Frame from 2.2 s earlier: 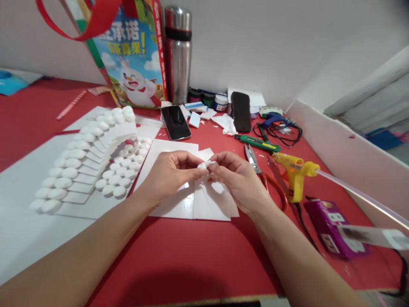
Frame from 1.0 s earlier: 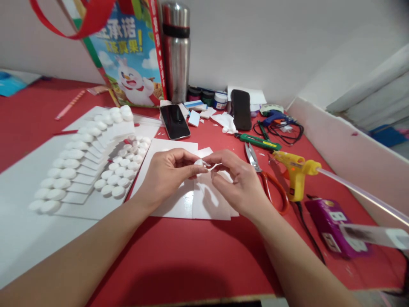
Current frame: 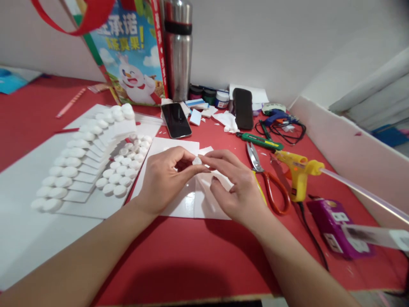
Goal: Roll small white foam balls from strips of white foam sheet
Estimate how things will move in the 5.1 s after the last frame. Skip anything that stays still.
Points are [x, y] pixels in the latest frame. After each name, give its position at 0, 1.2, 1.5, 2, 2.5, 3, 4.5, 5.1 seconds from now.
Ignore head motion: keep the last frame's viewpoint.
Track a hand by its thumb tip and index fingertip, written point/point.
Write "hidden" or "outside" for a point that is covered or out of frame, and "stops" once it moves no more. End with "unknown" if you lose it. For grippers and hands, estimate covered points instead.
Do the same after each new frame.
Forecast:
white foam strip roll: [197, 161] [206, 165] [206, 162] [208, 160] [210, 164] [208, 162] [205, 158] [208, 165]
yellow hot glue gun: [298, 169] [298, 169] [298, 169] [298, 169] [298, 169] [298, 169] [353, 161] [241, 146]
left hand: [207, 165]/[197, 167] [215, 173]/[206, 168] [213, 167]/[206, 166] [208, 161]/[209, 159] [211, 166]/[215, 158] [211, 165]/[211, 160] [206, 159]/[204, 154] [212, 166]/[210, 161]
right hand: [216, 179]/[198, 162] [210, 165]/[215, 168] [208, 164]/[214, 165] [212, 167]/[214, 155] [219, 159]/[220, 158] [207, 166]/[214, 159] [322, 164]/[314, 172] [216, 162]/[221, 161]

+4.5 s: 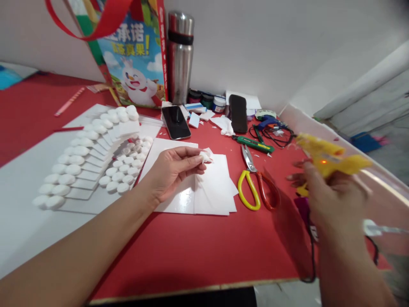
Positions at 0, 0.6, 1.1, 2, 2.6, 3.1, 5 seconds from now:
white foam strip roll: [205, 157] [208, 163] [211, 166] [193, 148] [195, 149] [194, 148] [200, 154]
yellow hot glue gun: [327, 160] [238, 146] [243, 148] [239, 162] [239, 162] [239, 162] [278, 162]
left hand: [206, 158]/[204, 154] [211, 164]/[209, 160] [213, 167]/[211, 162] [194, 149]/[191, 144] [196, 150]/[192, 145] [196, 149]/[192, 144] [202, 154]/[197, 149]
right hand: [304, 163]/[298, 170] [214, 161]/[219, 160] [219, 162]/[224, 163] [222, 167]/[223, 182] [222, 166]/[227, 185] [222, 166]/[228, 184] [263, 162]/[264, 174]

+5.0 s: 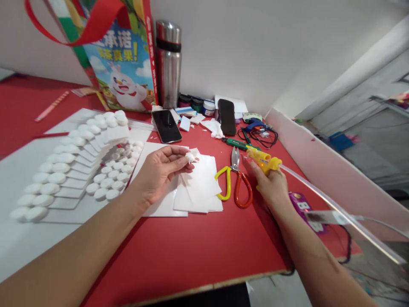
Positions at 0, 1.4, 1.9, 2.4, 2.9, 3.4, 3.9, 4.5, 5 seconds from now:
white foam strip roll: [190, 158] [197, 163] [197, 163] [196, 164] stops
left hand: [193, 158]/[188, 153] [198, 163]/[194, 159] [200, 164]/[194, 160] [198, 164]/[197, 159] [200, 165]/[198, 162] [202, 165]/[198, 164] [200, 163]/[196, 162] [198, 161]/[193, 158] [197, 164]/[196, 159]
right hand: [251, 163]/[253, 175] [201, 162]/[200, 162] [202, 163]/[200, 165] [202, 165]/[198, 166] stops

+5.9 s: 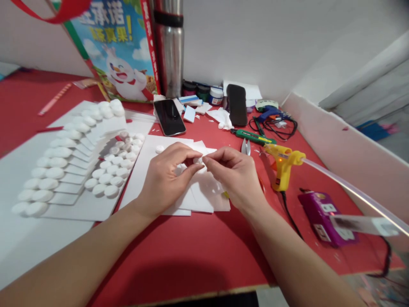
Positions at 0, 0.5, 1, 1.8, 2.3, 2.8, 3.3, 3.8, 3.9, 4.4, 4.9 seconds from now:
left hand: [204, 164]/[204, 160] [204, 163]/[204, 160] [203, 159]/[199, 153] [206, 161]/[203, 154] [208, 164]/[202, 157] [204, 162]/[199, 155] [202, 162]/[196, 156] [200, 162]/[196, 154] [200, 162]/[195, 155] [201, 161]/[196, 155] [200, 159]/[202, 148]
right hand: [204, 158]/[206, 163] [203, 159]/[207, 164] [213, 154]/[211, 160] [206, 157]/[212, 158] [208, 163]/[211, 161] [216, 156]/[217, 154] [216, 160]/[212, 155] [211, 168]/[201, 163] [213, 170]/[200, 164] [217, 153]/[216, 144] [214, 148]/[218, 149]

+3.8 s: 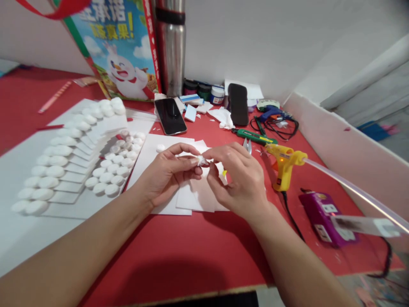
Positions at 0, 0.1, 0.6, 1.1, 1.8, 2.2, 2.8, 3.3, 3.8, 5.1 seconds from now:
left hand: [202, 162]/[197, 153] [202, 161]/[196, 154] [203, 161]/[197, 154] [202, 158]/[203, 148] [201, 158]/[202, 153] [201, 156]/[202, 150] [200, 158]/[201, 154] [201, 158]/[203, 154] [203, 161]/[206, 154] [197, 167]/[217, 151]
right hand: [213, 168]/[203, 162] [215, 170]/[202, 163] [219, 152]/[218, 144] [216, 148]/[219, 149] [217, 147]/[216, 152] [218, 146]/[220, 152] [219, 146]/[216, 147] [217, 148]/[219, 148] [222, 144]/[217, 146] [205, 156]/[219, 146]

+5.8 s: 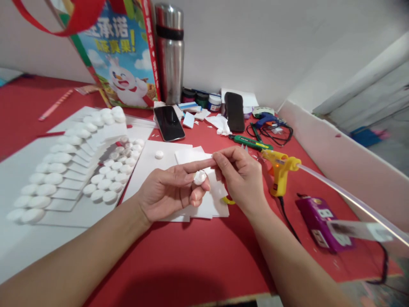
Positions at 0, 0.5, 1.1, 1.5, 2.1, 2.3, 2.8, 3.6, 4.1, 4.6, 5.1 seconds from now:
white foam strip roll: [200, 178] [204, 184] [202, 182] [203, 175] [205, 174] [204, 175] [202, 177] [199, 176] [200, 177] [199, 166] [199, 164]
left hand: [196, 179]/[218, 164] [200, 185]/[222, 166] [198, 183]/[220, 164] [207, 177]/[209, 152] [205, 177]/[210, 151] [206, 179]/[211, 154] [206, 182]/[208, 159] [205, 179]/[205, 162] [204, 182]/[212, 162] [201, 161]/[203, 167] [197, 165]/[201, 158]
right hand: [215, 152]/[217, 162] [228, 145]/[236, 158] [227, 149]/[228, 148] [239, 143]/[237, 139] [205, 165]/[215, 170] [203, 168]/[213, 173] [200, 171]/[211, 176] [207, 161]/[208, 171] [195, 171]/[208, 176] [217, 150]/[216, 161] [237, 180]/[247, 175]

